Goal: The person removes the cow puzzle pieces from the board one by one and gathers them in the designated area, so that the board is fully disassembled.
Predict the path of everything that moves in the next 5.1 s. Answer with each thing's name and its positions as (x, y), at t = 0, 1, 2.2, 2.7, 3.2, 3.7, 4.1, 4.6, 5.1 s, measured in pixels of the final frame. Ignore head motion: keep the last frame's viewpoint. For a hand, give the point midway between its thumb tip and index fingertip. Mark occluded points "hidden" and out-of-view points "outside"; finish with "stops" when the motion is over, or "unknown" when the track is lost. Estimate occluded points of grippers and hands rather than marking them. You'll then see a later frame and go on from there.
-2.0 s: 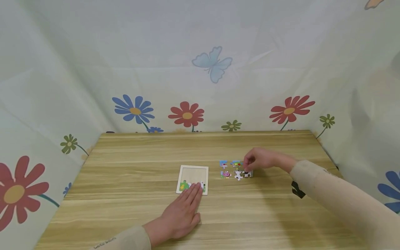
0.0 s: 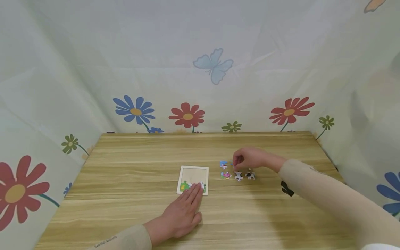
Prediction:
green puzzle piece with yellow flower: (184, 186) (184, 186) (184, 186) (184, 186) (184, 186) (185, 187) (186, 187) (186, 183) (196, 177)
right hand: (230, 167) (186, 174) (182, 180) (182, 179) (180, 178) (181, 178) (182, 179) (183, 175) (192, 168)

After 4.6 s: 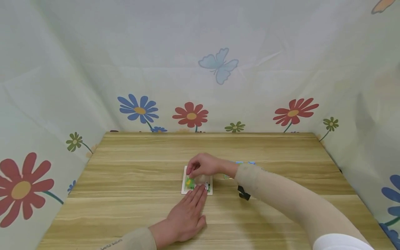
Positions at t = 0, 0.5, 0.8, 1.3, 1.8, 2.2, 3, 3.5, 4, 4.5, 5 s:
green puzzle piece with yellow flower: (190, 183) (200, 177) (209, 174) (221, 175) (228, 181) (229, 184) stops
right hand: (186, 174) (196, 167) (203, 166) (216, 167) (222, 172) (223, 175) (223, 178) (223, 178) (216, 174) (202, 170) (194, 174)

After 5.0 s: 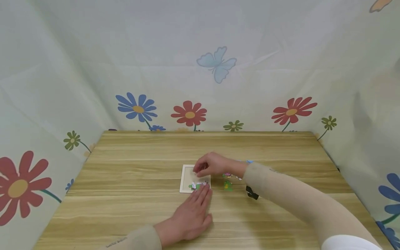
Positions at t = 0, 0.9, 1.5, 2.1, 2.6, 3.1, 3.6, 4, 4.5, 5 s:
green puzzle piece with cow leg: (194, 186) (194, 186) (194, 186) (194, 187) (194, 186) (195, 185) (195, 185) (195, 183) (204, 175) (217, 173)
right hand: (193, 172) (190, 180) (189, 180) (187, 181) (187, 182) (189, 180) (191, 180) (191, 177) (200, 169) (212, 166)

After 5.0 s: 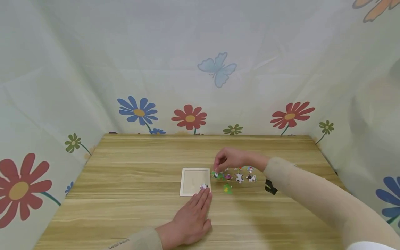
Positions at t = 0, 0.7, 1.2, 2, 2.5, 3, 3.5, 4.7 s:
green puzzle piece with cow leg: (217, 176) (232, 177) (238, 183) (238, 188) stops
right hand: (212, 170) (227, 171) (233, 176) (232, 183) (231, 182) (224, 177) (211, 173) (198, 186)

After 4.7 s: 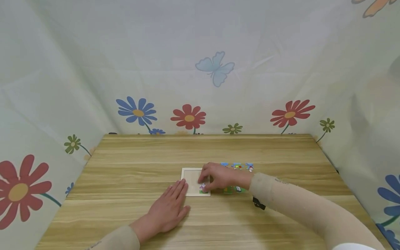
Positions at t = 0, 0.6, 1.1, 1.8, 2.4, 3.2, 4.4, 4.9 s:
white-and-green corner puzzle piece: (203, 188) (204, 188) (204, 188) (204, 188) (203, 189) (215, 175) (246, 177) (252, 185)
right hand: (197, 185) (197, 187) (198, 186) (197, 186) (195, 183) (208, 170) (238, 171) (245, 179)

